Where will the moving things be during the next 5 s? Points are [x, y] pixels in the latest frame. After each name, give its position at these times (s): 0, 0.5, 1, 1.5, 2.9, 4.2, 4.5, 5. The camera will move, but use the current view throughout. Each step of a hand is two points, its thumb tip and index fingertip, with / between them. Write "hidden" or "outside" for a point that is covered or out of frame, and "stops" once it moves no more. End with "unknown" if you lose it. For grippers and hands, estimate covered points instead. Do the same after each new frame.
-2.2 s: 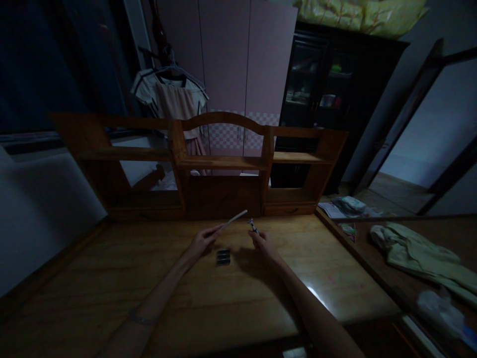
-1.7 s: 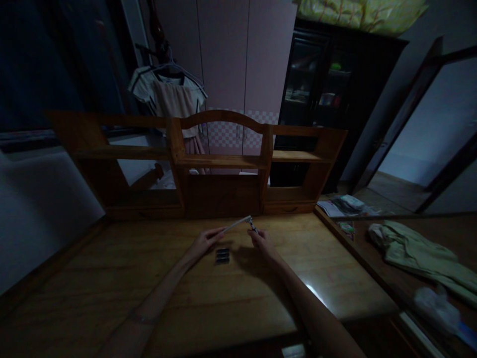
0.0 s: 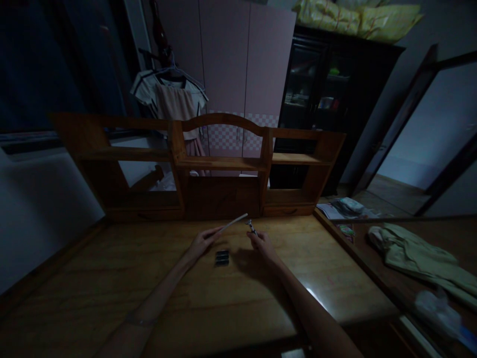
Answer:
right hand: [249, 233]/[254, 242] [249, 233]/[254, 242] [249, 234]/[254, 242] [250, 233]/[254, 241] [249, 233]/[255, 242] [252, 231]/[246, 233] stops

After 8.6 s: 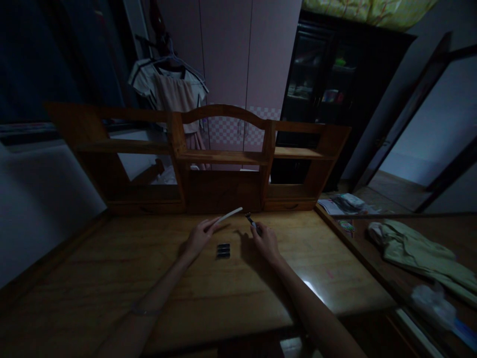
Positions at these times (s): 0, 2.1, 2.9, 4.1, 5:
white toothbrush: [225, 217] [212, 213] [213, 213] [229, 221] [230, 217]
metal razor with dark handle: [253, 225] [316, 225] [250, 228] [252, 223] [253, 224]
left hand: [218, 225]/[221, 217] [208, 221]/[209, 216] [209, 221]/[210, 216] [221, 227]/[222, 222] [220, 227]/[222, 222]
right hand: [254, 228]/[253, 229] [277, 252]/[270, 241] [249, 231]/[248, 229] [255, 225]/[250, 226] [254, 226]/[252, 227]

